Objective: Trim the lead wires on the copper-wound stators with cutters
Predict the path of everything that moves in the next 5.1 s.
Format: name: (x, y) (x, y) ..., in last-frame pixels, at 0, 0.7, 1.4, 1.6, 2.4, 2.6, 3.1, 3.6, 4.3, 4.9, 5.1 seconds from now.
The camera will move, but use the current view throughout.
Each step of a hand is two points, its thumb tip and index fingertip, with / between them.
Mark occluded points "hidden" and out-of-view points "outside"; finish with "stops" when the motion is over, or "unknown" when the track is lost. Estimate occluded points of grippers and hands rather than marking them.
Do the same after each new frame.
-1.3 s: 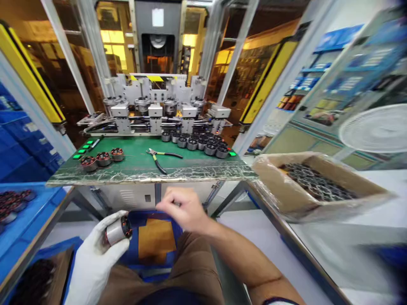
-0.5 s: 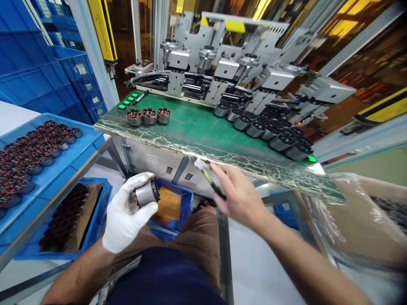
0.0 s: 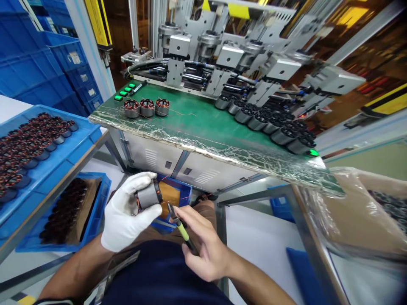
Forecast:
green-handled wire cutters: (182, 230) (183, 223) (211, 134) (209, 131) (205, 125) (205, 124) (208, 128) stops
copper-wound stator: (149, 196) (154, 206) (39, 167) (30, 179) hidden hidden hidden hidden hidden hidden hidden
copper-wound stator: (132, 108) (132, 108) (132, 108) (132, 108) (125, 110) (117, 125) (156, 213) (159, 232) (143, 208) (131, 199) (121, 193)
left hand: (159, 206)/(151, 181) (158, 217)/(156, 193) (55, 171)/(48, 161) (44, 179)/(39, 173) (129, 121)/(129, 98) (128, 137)/(125, 120) (159, 216)/(164, 203) (170, 253)/(172, 221) (160, 226)/(150, 197) (138, 208)/(126, 188) (132, 201)/(119, 180)
right hand: (188, 247)/(173, 209) (190, 247)/(171, 204) (214, 153)/(212, 129) unknown

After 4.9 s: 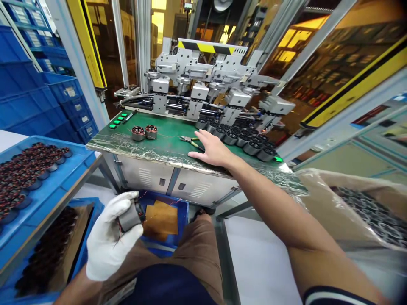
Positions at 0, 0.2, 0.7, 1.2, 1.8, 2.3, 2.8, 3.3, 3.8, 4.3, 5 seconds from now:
green-handled wire cutters: (193, 141) (191, 149) (173, 241) (173, 240) (177, 226) (198, 149) (193, 145) stops
copper-wound stator: (131, 216) (122, 212) (135, 213) (140, 220) (135, 223) (36, 196) hidden hidden hidden hidden hidden
copper-wound stator: (138, 133) (138, 133) (138, 133) (138, 133) (138, 133) (138, 133) (138, 133) (137, 159) (159, 236) (151, 225) (139, 229)
left hand: (136, 225)/(126, 205) (131, 219)/(120, 200) (144, 222)/(133, 199) (148, 231)/(140, 205) (138, 227)/(135, 208) (48, 196)/(42, 189) (73, 155)/(56, 144) (146, 163)/(145, 151) (171, 258)/(169, 225) (167, 236)/(155, 209) (153, 249)/(144, 214)
right hand: (190, 151)/(196, 134) (192, 161)/(195, 146) (176, 254)/(164, 225) (175, 254)/(159, 230) (182, 239)/(169, 216) (199, 159)/(202, 147) (194, 151)/(195, 146) (184, 159)/(186, 149) (185, 221)/(174, 228) (173, 235)/(164, 244) (176, 223)/(173, 232)

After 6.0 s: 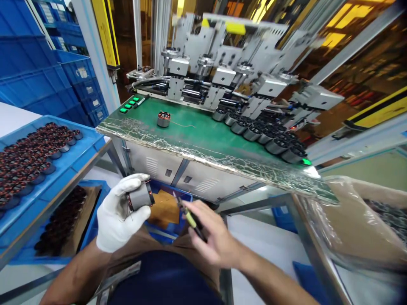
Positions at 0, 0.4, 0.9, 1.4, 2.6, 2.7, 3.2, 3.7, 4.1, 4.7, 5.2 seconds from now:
green-handled wire cutters: (190, 219) (177, 233) (181, 228) (207, 189) (208, 133) (210, 132) (207, 141) (207, 141) (207, 141) (204, 146) (182, 227)
copper-wound stator: (140, 197) (146, 203) (150, 214) (99, 165) hidden hidden hidden hidden hidden hidden hidden
copper-wound stator: (164, 119) (164, 119) (164, 119) (164, 119) (161, 116) (164, 128) (168, 235) (169, 216) (150, 212) (135, 188) (146, 193)
left hand: (148, 207)/(139, 185) (155, 213)/(148, 189) (157, 226)/(155, 201) (106, 170)/(97, 154) (168, 128)/(168, 113) (169, 140)/(170, 126) (178, 251)/(186, 224) (176, 229)/(172, 204) (155, 230)/(148, 201) (141, 195)/(134, 174) (154, 205)/(147, 183)
right hand: (194, 229)/(183, 201) (179, 247)/(168, 212) (184, 245)/(168, 208) (206, 195)/(197, 171) (211, 138)/(211, 133) (211, 140)/(213, 133) (190, 229)/(181, 234) (176, 237)/(168, 235) (192, 198)/(191, 204) (206, 162)/(210, 141) (177, 240)/(172, 210)

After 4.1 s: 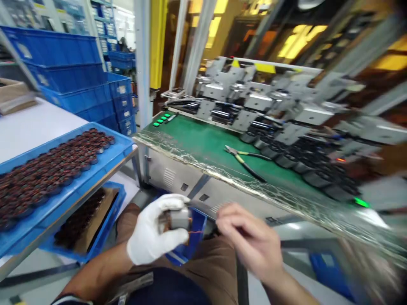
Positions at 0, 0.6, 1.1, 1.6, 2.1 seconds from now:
green-handled wire cutters: (242, 158) (233, 164) (209, 240) (212, 236) (207, 235)
copper-wound stator: (178, 219) (167, 194) (178, 200) (179, 208) (179, 217)
left hand: (185, 236)/(180, 207) (170, 201)/(167, 180) (182, 212)/(181, 190) (183, 222)/(185, 198) (180, 231)/(185, 209)
right hand: (221, 213)/(221, 219) (233, 180)/(239, 159) (199, 254)/(198, 221) (200, 253)/(194, 221) (201, 248)/(193, 216)

